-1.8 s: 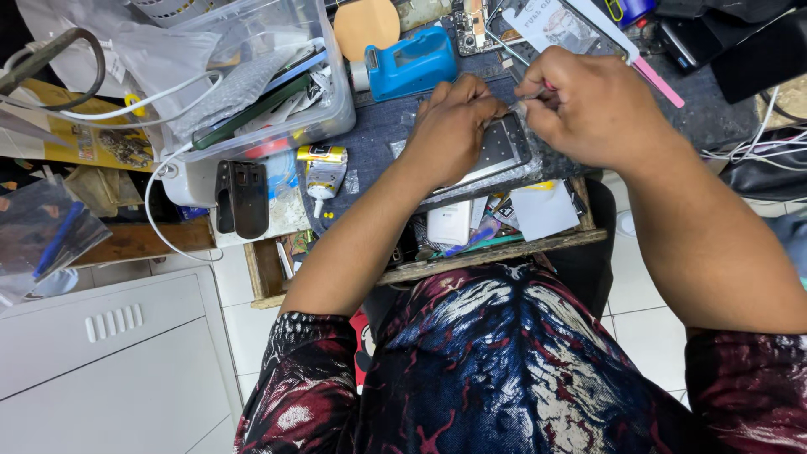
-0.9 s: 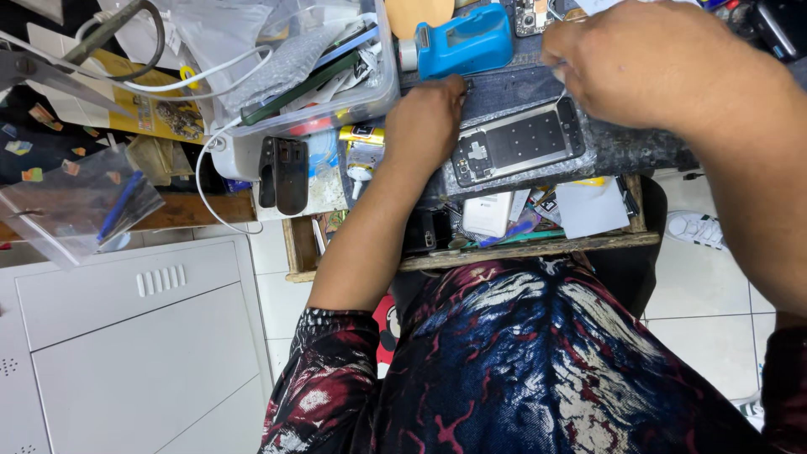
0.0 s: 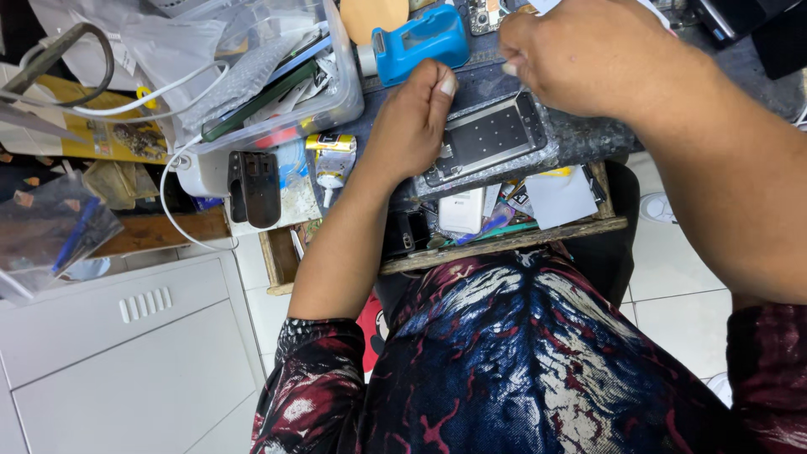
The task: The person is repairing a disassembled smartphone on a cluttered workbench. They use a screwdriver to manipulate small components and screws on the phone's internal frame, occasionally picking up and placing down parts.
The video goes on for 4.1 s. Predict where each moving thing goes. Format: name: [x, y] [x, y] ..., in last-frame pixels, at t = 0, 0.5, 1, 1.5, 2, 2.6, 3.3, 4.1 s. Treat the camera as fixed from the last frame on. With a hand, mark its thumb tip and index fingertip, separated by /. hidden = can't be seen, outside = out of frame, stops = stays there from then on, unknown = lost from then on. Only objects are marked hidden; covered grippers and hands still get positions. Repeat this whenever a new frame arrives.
silver precision screwdriver: [523, 86] [520, 89] [522, 79] [550, 83] [524, 98] [535, 104] [522, 97] [526, 108]
left hand: [453, 77]/[447, 82] [474, 98]/[468, 104] [473, 87]/[477, 94] [472, 88]/[480, 93] [479, 96]/[486, 109] [498, 130]/[523, 115] [404, 94]/[404, 87] [451, 83]/[462, 78]
right hand: [520, 72]/[518, 45] [518, 78]/[523, 50] [527, 75]/[521, 58] [535, 93]/[539, 81] [547, 108]/[549, 97] [542, 102]/[538, 96] [534, 102]/[517, 74] [545, 109]/[509, 78]

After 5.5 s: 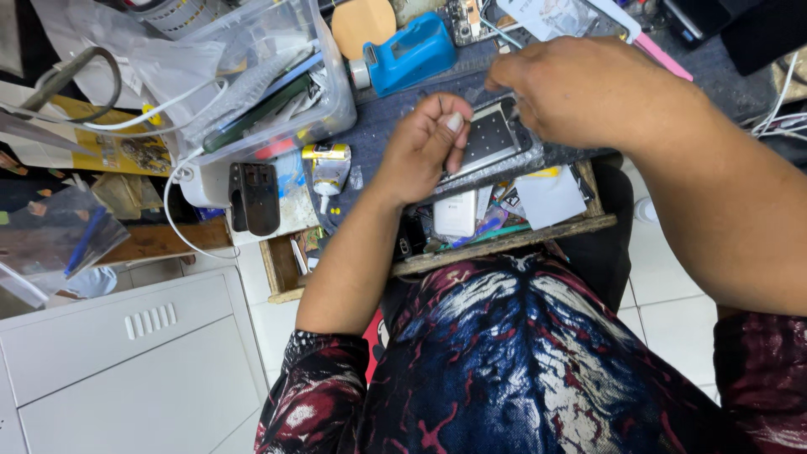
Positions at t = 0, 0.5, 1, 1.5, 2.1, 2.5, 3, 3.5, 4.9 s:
silver precision screwdriver: [517, 108] [522, 106] [523, 116] [517, 122] [527, 116] [523, 116] [521, 115] [520, 110] [515, 127]
left hand: [464, 112]/[475, 113] [458, 106]/[474, 108] [469, 113]/[484, 121] [472, 116]/[484, 126] [502, 123]/[508, 118] [488, 149]/[518, 125] [502, 144]/[514, 126] [503, 133]/[504, 123] [488, 157]/[515, 136]
right hand: [525, 102]/[507, 86] [535, 111]/[536, 100] [541, 119]/[538, 111] [537, 128]/[531, 125] [545, 120]/[538, 109] [530, 112]/[519, 105] [528, 114]/[522, 106] [534, 108]/[526, 97] [522, 121]/[518, 117]

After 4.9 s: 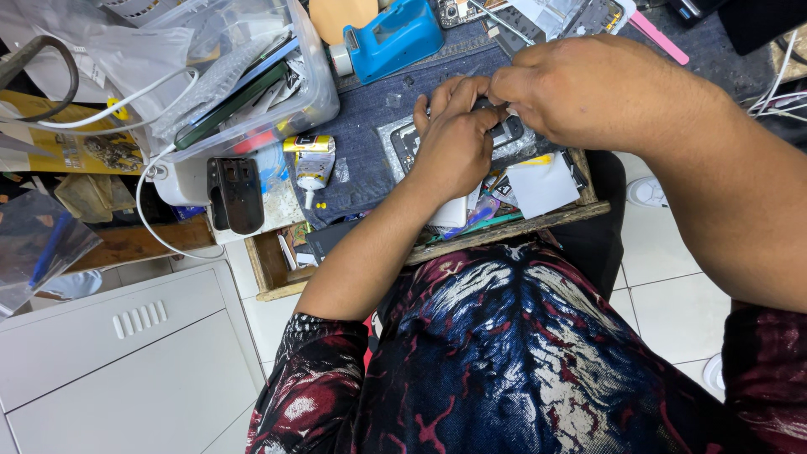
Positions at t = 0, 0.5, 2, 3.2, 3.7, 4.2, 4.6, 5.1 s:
silver precision screwdriver: [509, 108] [504, 96] [517, 104] [520, 125] [519, 129] [525, 123] [526, 126] [519, 125]
left hand: [480, 141]/[508, 118] [476, 131]/[502, 107] [442, 68]/[452, 54] [451, 118]/[459, 114] [446, 123]/[454, 117] [476, 112]/[477, 104] [490, 142]/[515, 128] [479, 133]/[493, 115]
right hand: [516, 102]/[512, 98] [518, 99]/[521, 81] [535, 102]/[512, 82] [532, 130]/[551, 126] [529, 135]/[549, 129] [541, 131]/[550, 126] [541, 123]/[541, 114] [540, 127]/[521, 117]

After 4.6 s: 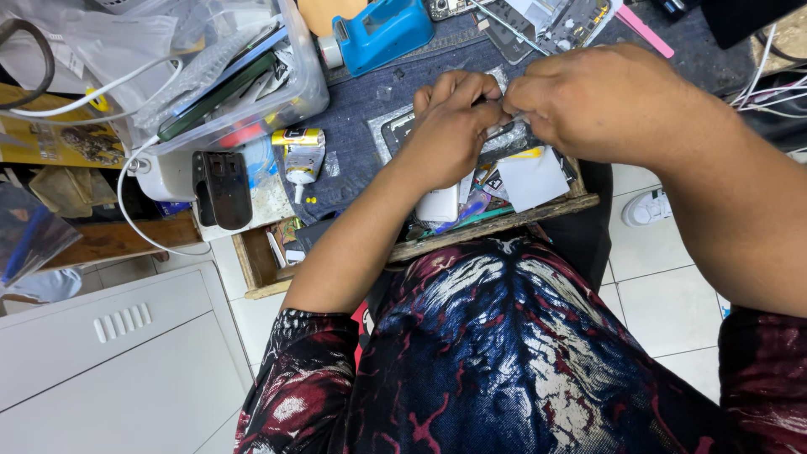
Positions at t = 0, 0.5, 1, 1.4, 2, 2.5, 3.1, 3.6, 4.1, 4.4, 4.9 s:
silver precision screwdriver: [520, 117] [513, 116] [521, 109] [518, 114] [519, 117] [527, 114] [633, 60] [555, 99] [547, 102] [538, 101] [521, 109]
left hand: [483, 135]/[508, 121] [472, 125]/[486, 108] [392, 82]/[393, 74] [388, 89]/[397, 84] [395, 89]/[396, 87] [408, 65]/[394, 71] [405, 68]/[415, 66] [475, 89]/[492, 90] [475, 93]/[492, 99] [478, 91]/[493, 95] [478, 127]/[512, 114]
right hand: [535, 113]/[535, 105] [533, 117]/[515, 108] [531, 106]/[512, 82] [536, 110]/[521, 82] [534, 112]/[505, 91] [537, 117]/[519, 95] [631, 71]/[639, 52] [583, 109]/[598, 94] [570, 110]/[578, 101] [571, 105]/[562, 104] [532, 105]/[526, 96]

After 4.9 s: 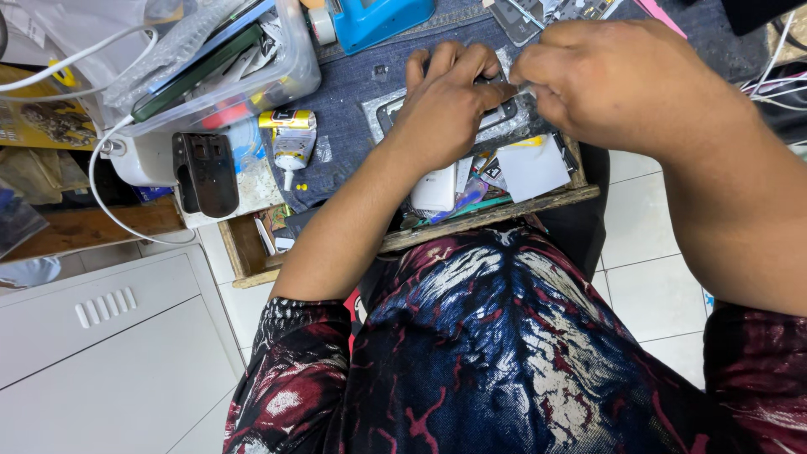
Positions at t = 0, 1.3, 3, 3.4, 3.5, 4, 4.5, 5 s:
silver precision screwdriver: [527, 90] [530, 82] [621, 86] [562, 96] [556, 91] [568, 88] [586, 89] [582, 88]
blue tape dispenser: [381, 15] [381, 15] [381, 15] [410, 29] [381, 7] [366, 17] stops
left hand: [479, 109]/[515, 95] [432, 166]/[412, 87] unknown
right hand: [540, 85]/[533, 75] [526, 78]/[518, 58] [637, 87]/[641, 83] [576, 98]/[582, 97] [569, 97]/[575, 95] [584, 93]/[590, 90] [609, 96]/[613, 95] [607, 97]/[612, 89]

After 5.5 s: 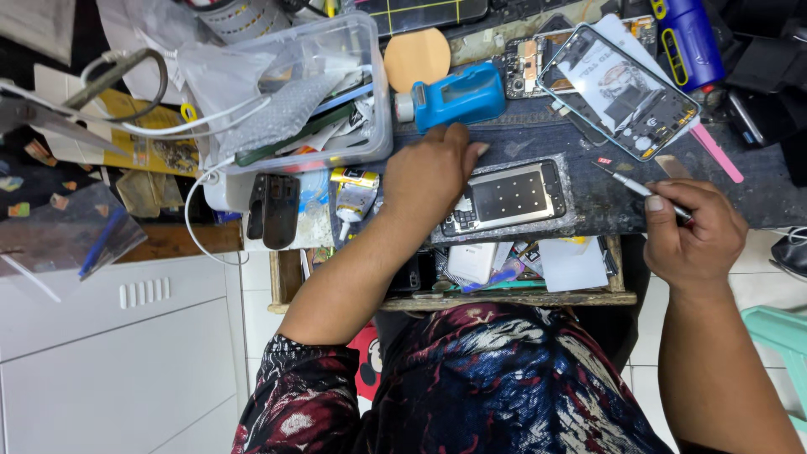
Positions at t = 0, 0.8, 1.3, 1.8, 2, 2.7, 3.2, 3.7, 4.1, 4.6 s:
silver precision screwdriver: [638, 188] [633, 191] [636, 194] [631, 193] [631, 193] [633, 190] [642, 185] [622, 187] [571, 192] [572, 195]
right hand: [656, 192]/[664, 195] [646, 193]/[655, 193] [646, 194]/[656, 197] [643, 196]/[652, 199] [642, 194]/[652, 198] [645, 195]/[653, 193] [657, 185]/[666, 184] [632, 194]/[656, 188] [581, 198]/[606, 199] [581, 200]/[605, 201]

